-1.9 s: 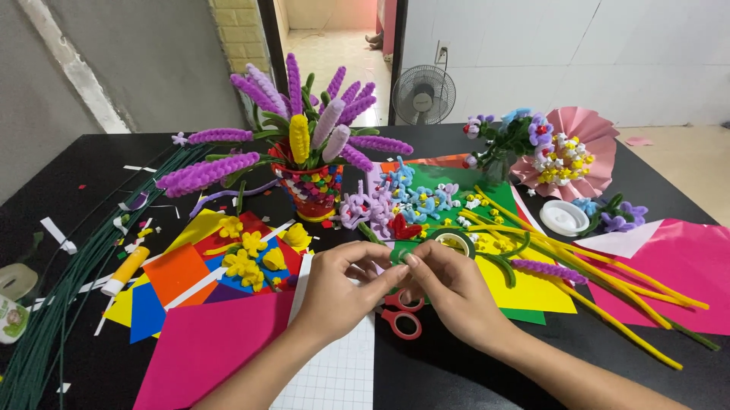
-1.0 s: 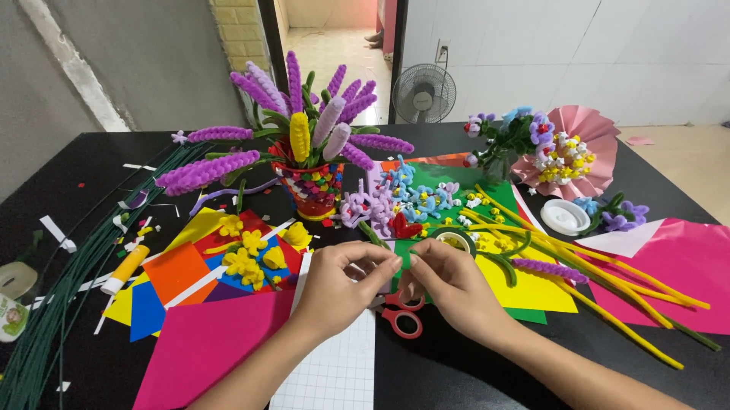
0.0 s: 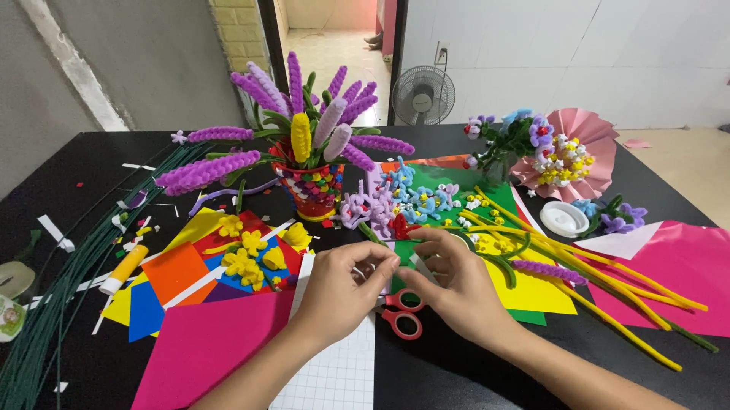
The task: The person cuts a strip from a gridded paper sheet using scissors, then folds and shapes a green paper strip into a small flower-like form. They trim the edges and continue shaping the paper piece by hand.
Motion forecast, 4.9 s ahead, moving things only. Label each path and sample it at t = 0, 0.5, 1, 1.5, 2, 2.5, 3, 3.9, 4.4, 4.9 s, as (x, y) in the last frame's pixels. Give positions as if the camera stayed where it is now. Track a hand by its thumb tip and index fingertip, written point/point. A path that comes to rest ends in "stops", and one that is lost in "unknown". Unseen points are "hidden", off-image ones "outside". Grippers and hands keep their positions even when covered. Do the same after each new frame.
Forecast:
green paper strip with white back: (415, 264) (418, 273) (413, 278) (415, 270) (418, 263) (398, 268) (397, 268) (404, 271) (427, 280) (423, 295)
left hand: (396, 261)/(401, 268) (411, 277)/(414, 248) (406, 270)/(406, 255) (395, 263)/(400, 249) (389, 259)/(395, 248) (394, 258)/(395, 245) (394, 263)/(393, 242) (394, 265)/(394, 246) (392, 267)/(397, 243) (406, 296)/(413, 285)
right hand: (400, 273)/(406, 237) (406, 276)/(408, 253) (393, 283)/(396, 267) (395, 269)/(395, 291) (403, 261)/(403, 276) (394, 271)/(382, 289) (395, 271)/(388, 292) (394, 274)/(386, 288) (403, 266)/(410, 284) (409, 295)/(408, 308)

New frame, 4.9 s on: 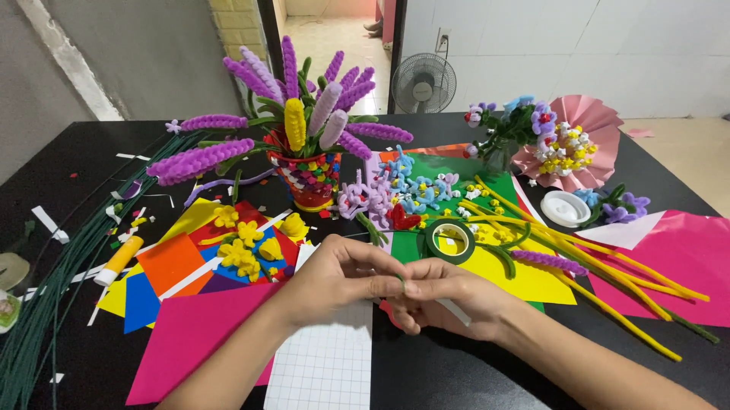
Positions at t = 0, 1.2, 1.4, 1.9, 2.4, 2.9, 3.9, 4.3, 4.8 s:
green paper strip with white back: (420, 287) (381, 277) (368, 273) (339, 254) (336, 247) (344, 256) (369, 266) (377, 277) (377, 281)
red-handled scissors: (390, 305) (390, 305) (390, 305) (393, 299) (393, 272) (391, 278) (398, 287) stops
left hand: (403, 288)/(410, 277) (393, 258)/(403, 246) (384, 246)/(390, 240) (354, 226)/(355, 226) (342, 214)/(343, 210) (348, 224)/(354, 219) (377, 240)/(389, 245) (393, 254)/(400, 258) (392, 262)/(396, 255)
right hand: (405, 287)/(405, 300) (388, 271)/(381, 274) (390, 295)/(386, 279) (415, 303)/(410, 295) (375, 280)/(377, 290) (374, 284)/(369, 291) (400, 251)/(389, 264) (404, 260)/(397, 256) (400, 267)/(395, 261)

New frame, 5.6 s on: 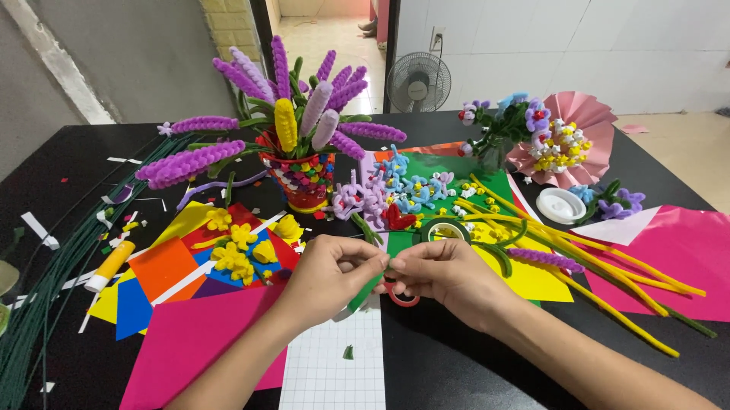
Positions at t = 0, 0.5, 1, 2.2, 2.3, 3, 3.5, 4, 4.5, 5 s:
green paper strip with white back: (367, 287) (375, 277) (395, 264) (381, 262) (370, 265) (365, 263) (370, 261) (371, 262) (380, 271) (382, 274)
left hand: (388, 263)/(395, 262) (388, 267)/(392, 255) (396, 268)/(401, 263) (393, 269)/(389, 257) (388, 266)/(389, 255) (385, 261)/(388, 258) (387, 261)/(391, 263) (387, 261)/(393, 259) (397, 278)/(400, 271) (400, 284)/(402, 277)
right hand: (394, 266)/(391, 268) (397, 257)/(392, 249) (402, 260)/(390, 252) (395, 260)/(386, 256) (392, 260)/(387, 254) (396, 261)/(392, 262) (405, 237)/(396, 265) (400, 258)/(391, 256) (400, 274)/(397, 273) (401, 278)/(396, 277)

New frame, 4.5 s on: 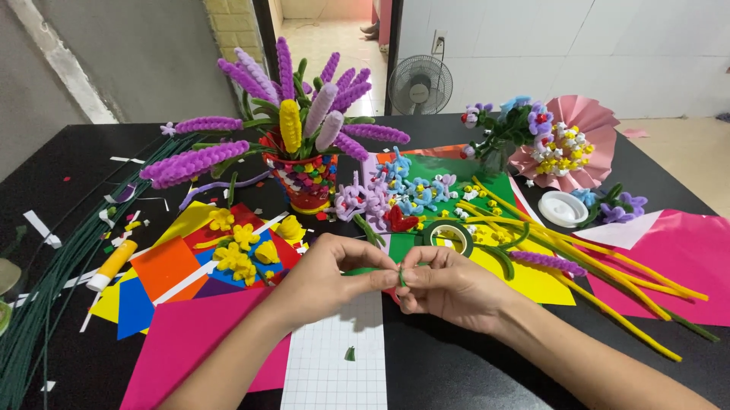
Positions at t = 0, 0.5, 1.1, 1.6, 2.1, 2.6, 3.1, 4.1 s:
green paper strip with white back: (383, 272) (385, 275) (378, 259) (379, 261) (379, 267) (380, 288) (373, 261) (375, 253)
left hand: (400, 279)/(403, 272) (404, 285)/(406, 278) (388, 265)/(393, 258) (386, 264)/(393, 257) (388, 273)/(397, 271) (398, 307)/(408, 294) (395, 275)/(395, 267) (395, 265)/(403, 251)
right hand: (403, 275)/(400, 274) (404, 279)/(400, 279) (399, 264)/(393, 257) (397, 264)/(393, 256) (400, 271)/(396, 263) (408, 301)/(399, 295) (413, 250)/(391, 254) (409, 257)/(398, 250)

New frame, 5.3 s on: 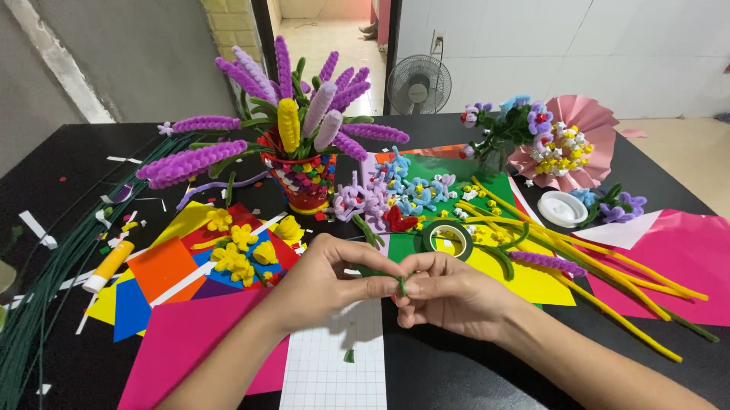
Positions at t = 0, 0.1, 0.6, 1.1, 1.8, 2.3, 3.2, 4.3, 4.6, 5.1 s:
green paper strip with white back: (386, 277) (385, 274) (373, 243) (361, 226) (329, 206) (337, 210) stops
red-handled scissors: (394, 291) (394, 291) (394, 291) (384, 287) (375, 255) stops
left hand: (398, 289)/(406, 274) (399, 283)/(404, 275) (374, 247)/(374, 244) (360, 227)/(358, 227) (324, 208)/(326, 205) (333, 215)/(334, 210) stops
right hand: (405, 289)/(400, 284) (406, 287)/(400, 283) (397, 276)/(395, 271) (410, 293)/(389, 275) (392, 292)/(389, 252) stops

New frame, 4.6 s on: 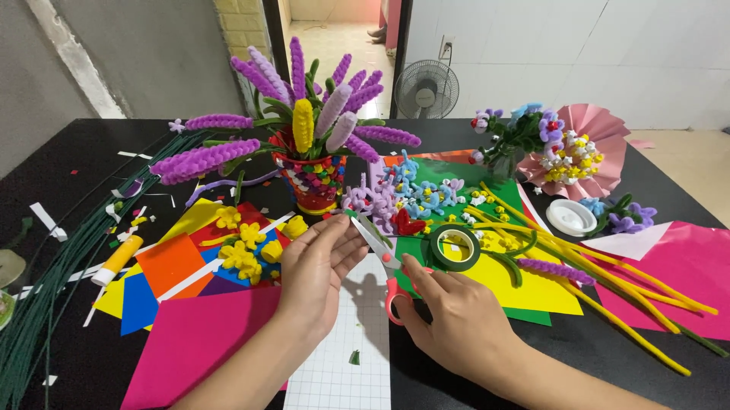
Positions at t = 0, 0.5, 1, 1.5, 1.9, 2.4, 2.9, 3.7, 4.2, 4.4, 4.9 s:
green paper strip with white back: (349, 214) (349, 214) (350, 215) (369, 227) (369, 250) (389, 258) (389, 261) (396, 258) (402, 261) (404, 264) (412, 282)
red-handled scissors: (388, 261) (387, 260) (389, 258) (404, 242) (405, 279) (406, 290) (406, 290) (406, 290) (406, 290) (406, 290) hidden
left hand: (344, 221)/(345, 216) (346, 222)/(346, 217) (350, 223)/(350, 219) (360, 229)/(361, 224) (394, 245)/(396, 245) (406, 256)/(408, 250) (406, 257)/(408, 249) (403, 259)/(407, 254) (405, 260)/(413, 256) (406, 264)/(413, 268) (422, 280)/(424, 288)
right hand: (399, 300)/(404, 258) (397, 300)/(403, 259) (401, 298)/(405, 258) (417, 276)/(417, 241) (421, 284)/(400, 269) (411, 263)/(405, 267) (418, 260)/(408, 260) (413, 265)/(409, 256) (411, 261)/(408, 256) (412, 265)/(407, 258) (412, 280)/(404, 271)

